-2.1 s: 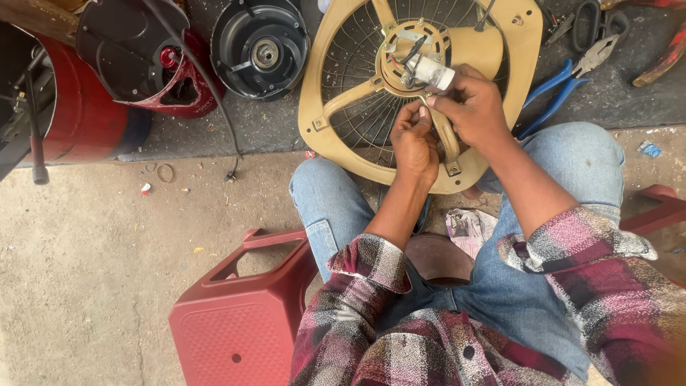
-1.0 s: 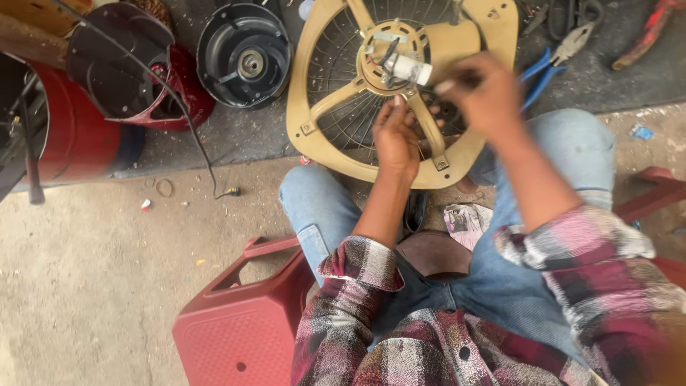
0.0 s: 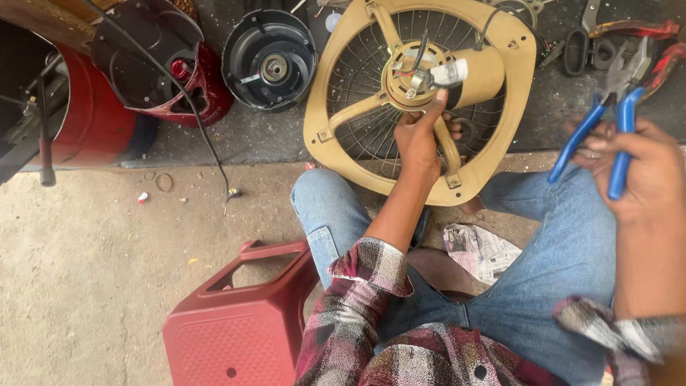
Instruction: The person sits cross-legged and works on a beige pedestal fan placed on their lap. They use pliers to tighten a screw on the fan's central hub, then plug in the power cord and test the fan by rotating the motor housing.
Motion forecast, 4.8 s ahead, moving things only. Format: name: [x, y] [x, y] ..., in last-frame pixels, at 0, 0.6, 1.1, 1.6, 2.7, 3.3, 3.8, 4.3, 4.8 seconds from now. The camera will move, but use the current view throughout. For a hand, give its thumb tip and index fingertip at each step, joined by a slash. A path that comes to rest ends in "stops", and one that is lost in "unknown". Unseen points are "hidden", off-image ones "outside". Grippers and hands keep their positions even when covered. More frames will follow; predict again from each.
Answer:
blue-handled pliers: [613, 105] [517, 135] [478, 99] [486, 96] [478, 105] [483, 105] [477, 97] [460, 144] [469, 106]
left hand: [442, 96]/[439, 103] [428, 112]/[434, 109] [440, 132]/[435, 112] [440, 132]/[435, 111] [441, 133]/[436, 112] [435, 138]/[433, 113] [435, 138]/[432, 115] [431, 142]/[427, 115] [429, 141]/[427, 118]
right hand: [603, 146]/[609, 136] [546, 183]/[527, 146] [526, 115]/[503, 99] [540, 108]/[515, 92] [517, 125]/[507, 105] [528, 126]/[510, 101] [519, 103]/[513, 87] [479, 192]/[491, 159] [507, 120]/[493, 98]

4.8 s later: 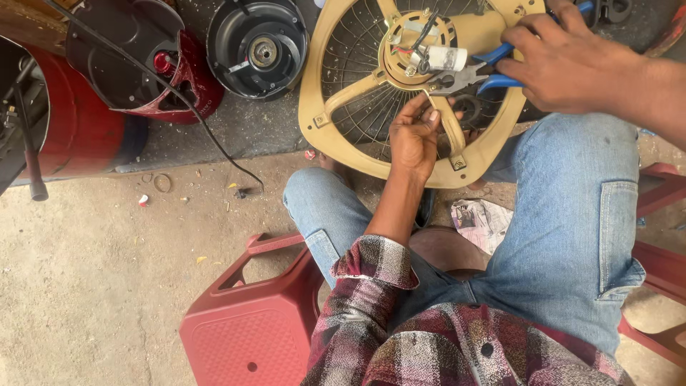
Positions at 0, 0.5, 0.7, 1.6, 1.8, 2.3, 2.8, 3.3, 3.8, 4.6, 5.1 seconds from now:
blue-handled pliers: [482, 73] [482, 70] [481, 86] [484, 66] [482, 92] [483, 79] [482, 100] [483, 84] [476, 67] [483, 86] [482, 70]
right hand: [523, 85]/[506, 63] [531, 70]/[518, 59] [519, 104]/[517, 84] [527, 70]/[519, 58] [511, 116]/[511, 94] [521, 91]/[506, 71] [506, 120]/[513, 105] [518, 99]/[507, 81] [521, 64]/[511, 51] [517, 109]/[504, 84] [519, 75]/[512, 59]

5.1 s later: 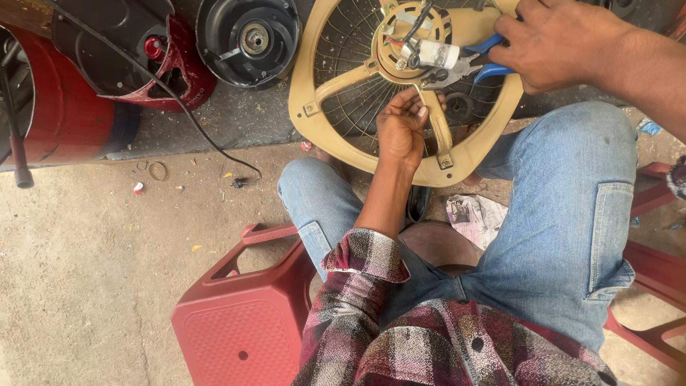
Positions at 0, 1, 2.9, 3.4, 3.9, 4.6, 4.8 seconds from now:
beige fan: [413, 59] [423, 59] [439, 77] stops
blue-handled pliers: [478, 62] [465, 117] [619, 130] stops
left hand: [425, 113]/[425, 87] [421, 109]/[423, 84] outside outside/[646, 315] outside [272, 150]/[268, 152] [240, 155]/[240, 157]
right hand: [516, 68]/[510, 51] [469, 178]/[492, 127] unknown

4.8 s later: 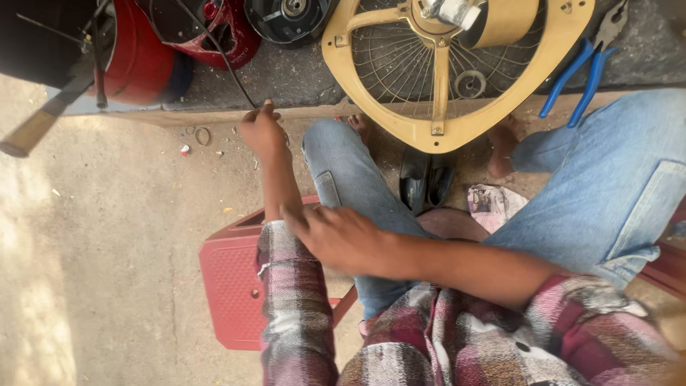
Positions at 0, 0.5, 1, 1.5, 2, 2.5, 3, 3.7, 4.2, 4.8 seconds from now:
beige fan: [450, 38] [450, 38] [450, 38] [450, 38] [450, 38] [450, 38] [450, 38] [453, 15] [447, 39] [443, 28]
left hand: [269, 103]/[269, 106] [238, 125]/[237, 137] [253, 173]/[244, 177] [236, 164]/[216, 166] [304, 150]/[294, 141] [253, 109]/[241, 98] [461, 244]/[462, 205] [463, 83]/[424, 48] [398, 105]/[402, 63] [366, 61]/[390, 39]
right hand: [306, 243]/[285, 202] [315, 251]/[291, 225] [309, 289]/[286, 266] [321, 341]/[281, 315] [322, 324]/[254, 295] [354, 267]/[321, 216] [502, 255]/[524, 222] [515, 54]/outside [554, 19]/outside [541, 58]/[564, 21]

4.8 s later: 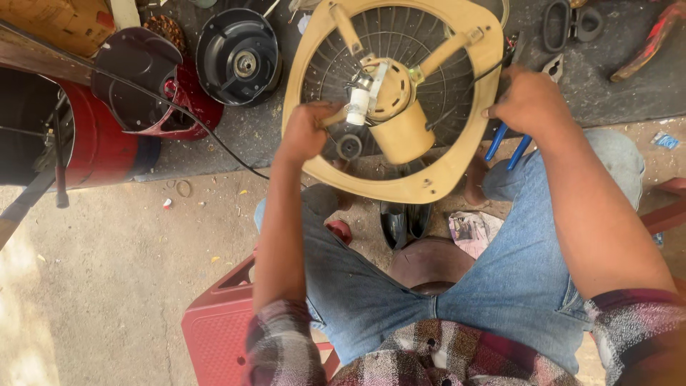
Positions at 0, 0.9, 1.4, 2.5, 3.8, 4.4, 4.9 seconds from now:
beige fan: [392, 94] [393, 82] [392, 83] [385, 84] [374, 90] [377, 90] [369, 96]
left hand: [323, 129]/[344, 109] [420, 132]/[362, 115] [424, 135]/[359, 120] [354, 185]/[326, 168] [383, 139]/[376, 115] [385, 134]/[390, 131] [386, 114]/[390, 96]
right hand: [488, 114]/[504, 78] [438, 55]/[433, 42] [426, 65]/[422, 52] [458, 93]/[465, 75] [396, 107]/[385, 110] [396, 116]/[387, 108] [394, 114]/[385, 101]

